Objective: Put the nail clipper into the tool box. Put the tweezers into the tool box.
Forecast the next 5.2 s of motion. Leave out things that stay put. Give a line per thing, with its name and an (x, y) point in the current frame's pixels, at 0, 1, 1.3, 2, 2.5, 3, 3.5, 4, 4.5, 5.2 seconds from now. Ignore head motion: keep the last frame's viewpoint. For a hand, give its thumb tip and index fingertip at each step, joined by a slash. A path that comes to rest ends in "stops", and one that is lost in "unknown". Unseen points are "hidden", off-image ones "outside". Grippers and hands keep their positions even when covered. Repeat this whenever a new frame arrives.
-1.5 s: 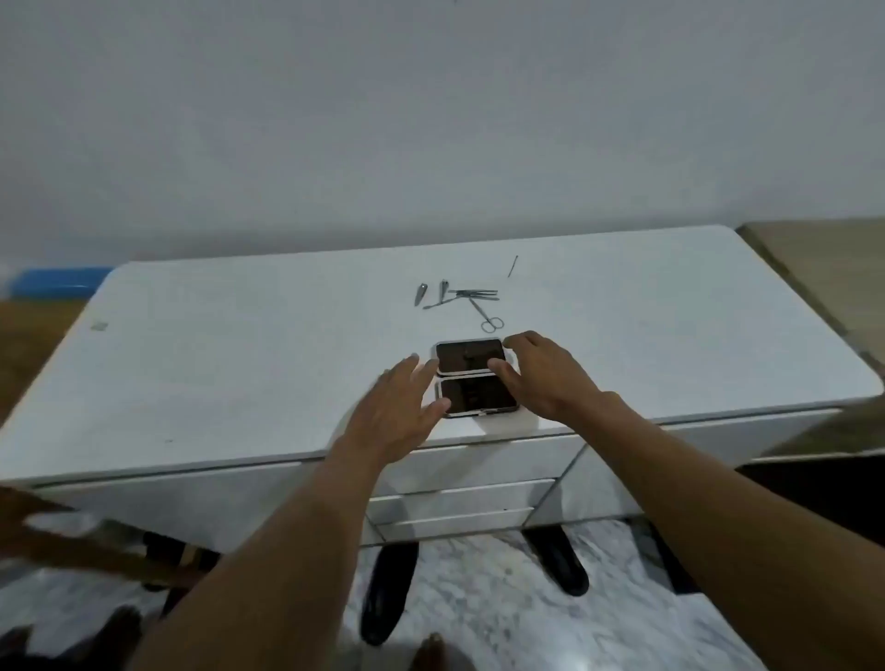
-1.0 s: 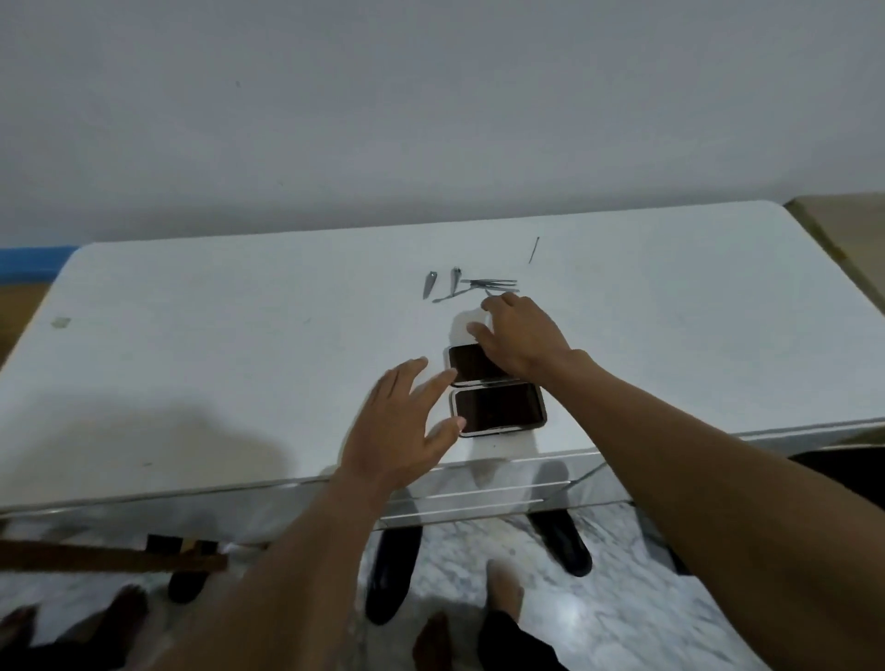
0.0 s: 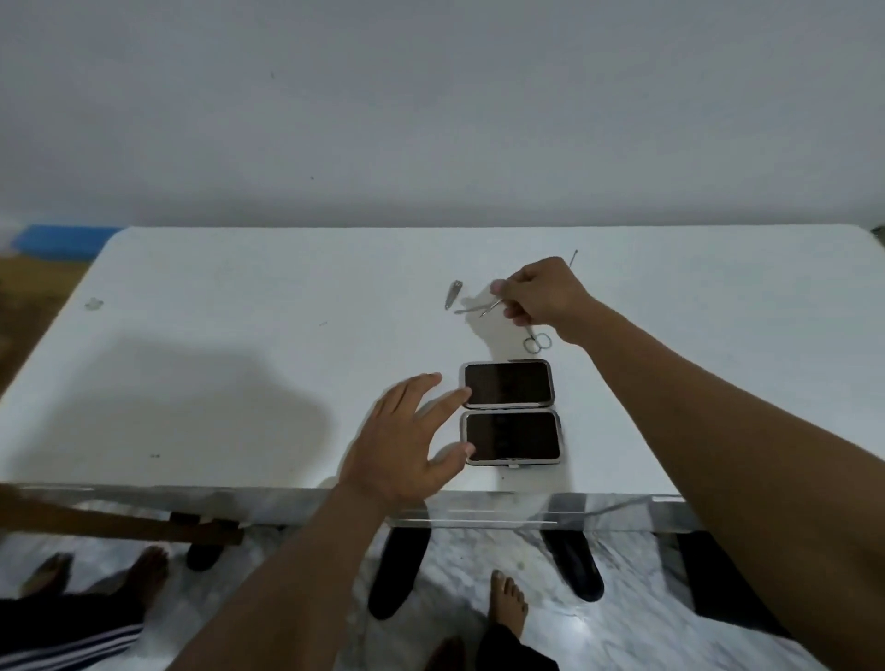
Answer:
small silver nail clipper: (492, 304) (524, 443) (528, 440) (498, 445) stops
wider silver nail clipper: (454, 293) (454, 293) (454, 293) (454, 293) (454, 293) (454, 293) (448, 297) (462, 288) (516, 383) (513, 420)
right hand: (495, 286)/(503, 301) (540, 448)/(532, 434) (546, 441)/(534, 427) (526, 442)/(509, 433) (520, 437)/(510, 437) (491, 322)/(486, 329) (464, 296)/(449, 286) (481, 288)/(483, 299) (540, 392)/(525, 383) (536, 419)/(525, 422)

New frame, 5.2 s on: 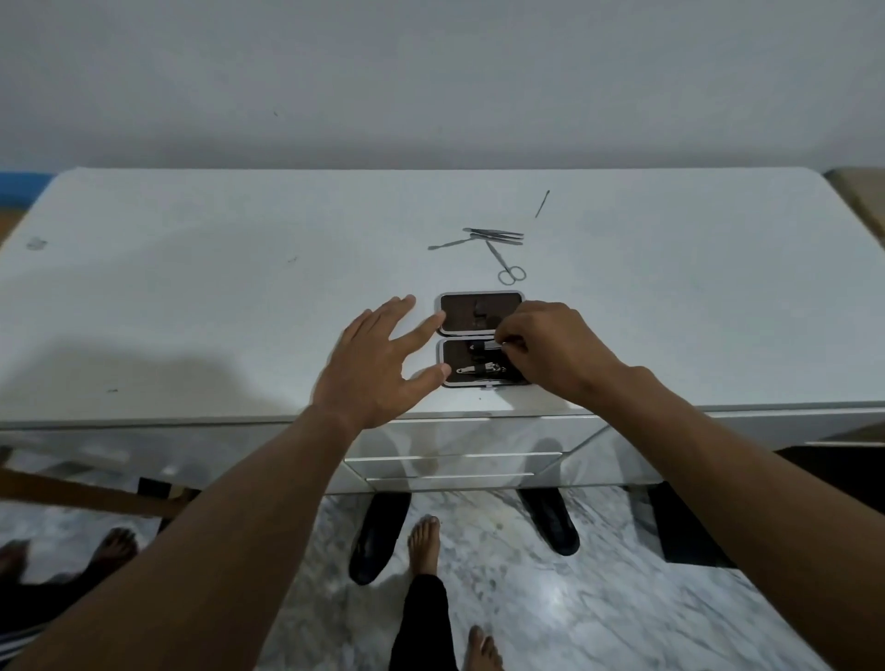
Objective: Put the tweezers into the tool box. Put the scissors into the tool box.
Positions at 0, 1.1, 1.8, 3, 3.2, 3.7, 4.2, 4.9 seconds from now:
small manicure scissors: (505, 266) (505, 266) (501, 259) (527, 348) (529, 358) (515, 356) (493, 358) (496, 356)
right hand: (512, 340)/(502, 346) (489, 337)/(483, 338) (520, 269)/(526, 255) (554, 342)/(563, 343) (561, 349)/(580, 352) (539, 344)/(548, 342) (514, 350)/(524, 356) (510, 346)/(513, 356)

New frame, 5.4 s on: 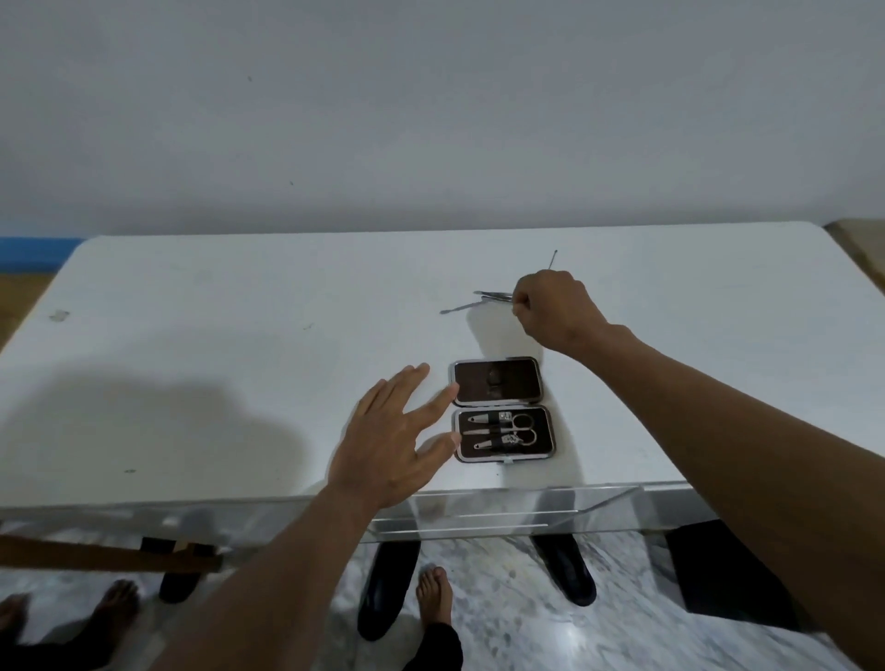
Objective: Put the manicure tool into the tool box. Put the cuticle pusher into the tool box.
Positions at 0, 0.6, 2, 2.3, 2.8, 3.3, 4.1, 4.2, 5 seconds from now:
slim metal cuticle knife: (498, 293) (491, 289) (533, 379) (528, 382) (501, 383) (492, 383) stops
right hand: (526, 301)/(523, 310) (510, 288)/(509, 287) (555, 377)/(539, 372) (564, 379)/(536, 374) (529, 379)/(517, 380) (527, 376)/(509, 380) (520, 330)/(521, 334) (525, 313)/(524, 318) (517, 306)/(522, 292)

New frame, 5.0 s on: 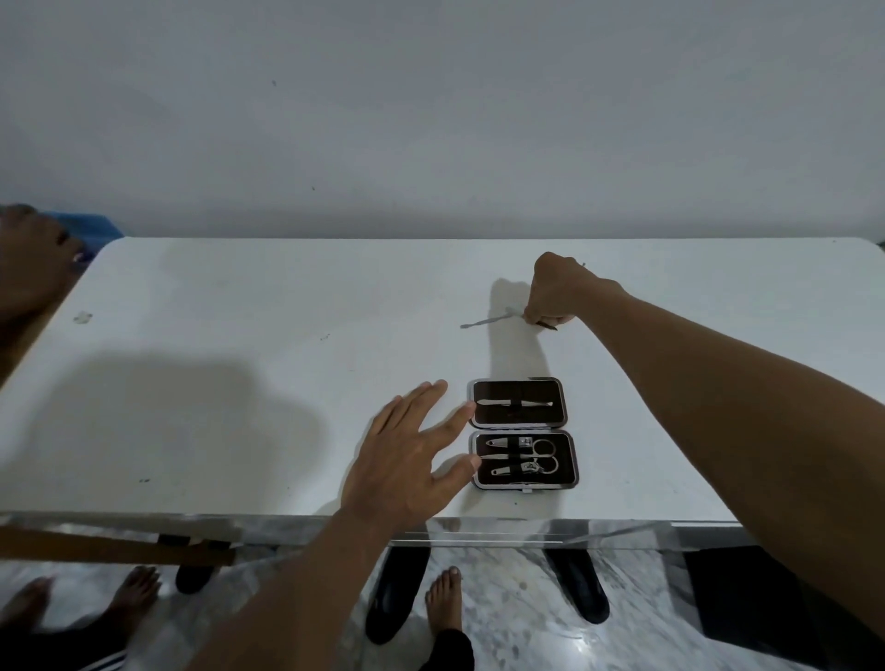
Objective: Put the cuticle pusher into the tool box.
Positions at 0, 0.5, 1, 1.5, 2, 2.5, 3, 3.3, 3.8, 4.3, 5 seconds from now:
flat metal tweezers: (536, 322) (532, 320) (524, 316) (578, 370) (559, 416) (541, 414) (533, 415) (531, 413) (530, 414) (511, 415) (504, 415)
right hand: (541, 321)/(547, 308) (521, 324)/(542, 311) (530, 327)/(539, 330) (607, 370)/(578, 363) (582, 408)/(571, 403) (574, 413)/(550, 407) (573, 414)/(537, 409) (574, 412)/(540, 412) (582, 415)/(553, 419) (553, 409)/(528, 408) (540, 410)/(521, 409)

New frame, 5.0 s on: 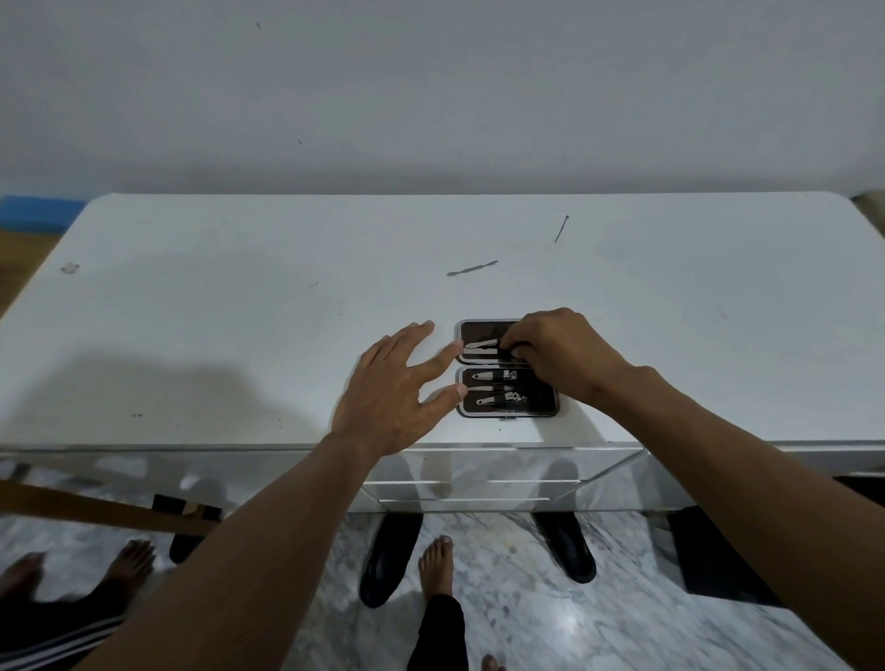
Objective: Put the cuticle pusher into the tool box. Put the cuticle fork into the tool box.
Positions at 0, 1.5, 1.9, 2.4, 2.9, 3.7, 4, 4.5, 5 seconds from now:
double-ended metal cuticle pusher: (472, 268) (485, 279) (492, 280) (505, 282) (534, 329) (511, 331) (528, 329) (501, 327) (499, 327)
left hand: (456, 381)/(454, 341) (465, 379)/(458, 326) stops
right hand: (522, 343)/(505, 346) (499, 278)/(503, 264) (499, 293)/(511, 280) (521, 277)/(512, 281) (558, 323)/(542, 325) (544, 327)/(525, 331) (566, 322)/(542, 326) (533, 321)/(517, 325) (523, 319)/(519, 327)

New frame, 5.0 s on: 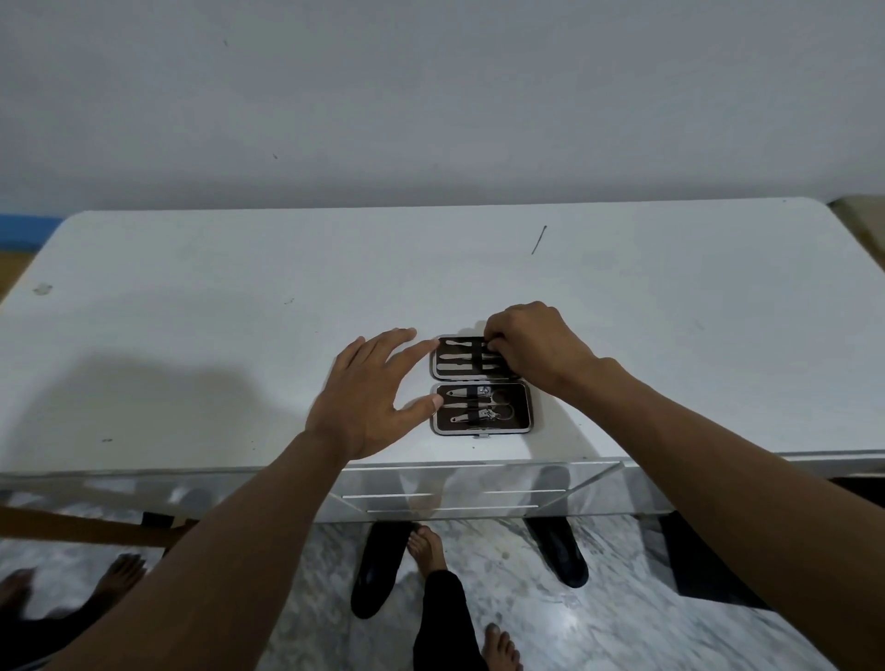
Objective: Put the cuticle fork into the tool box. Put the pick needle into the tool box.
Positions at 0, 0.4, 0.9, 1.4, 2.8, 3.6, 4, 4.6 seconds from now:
thin metal pick needle: (539, 239) (539, 239) (539, 239) (539, 239) (517, 253) (521, 252) (511, 326) (506, 346)
right hand: (498, 333)/(494, 341) (497, 331)/(490, 338) (536, 288)/(533, 280) (546, 264)/(534, 265) (537, 259)/(544, 248) (528, 267)/(529, 258) (531, 333)/(522, 338) (533, 337)/(519, 344)

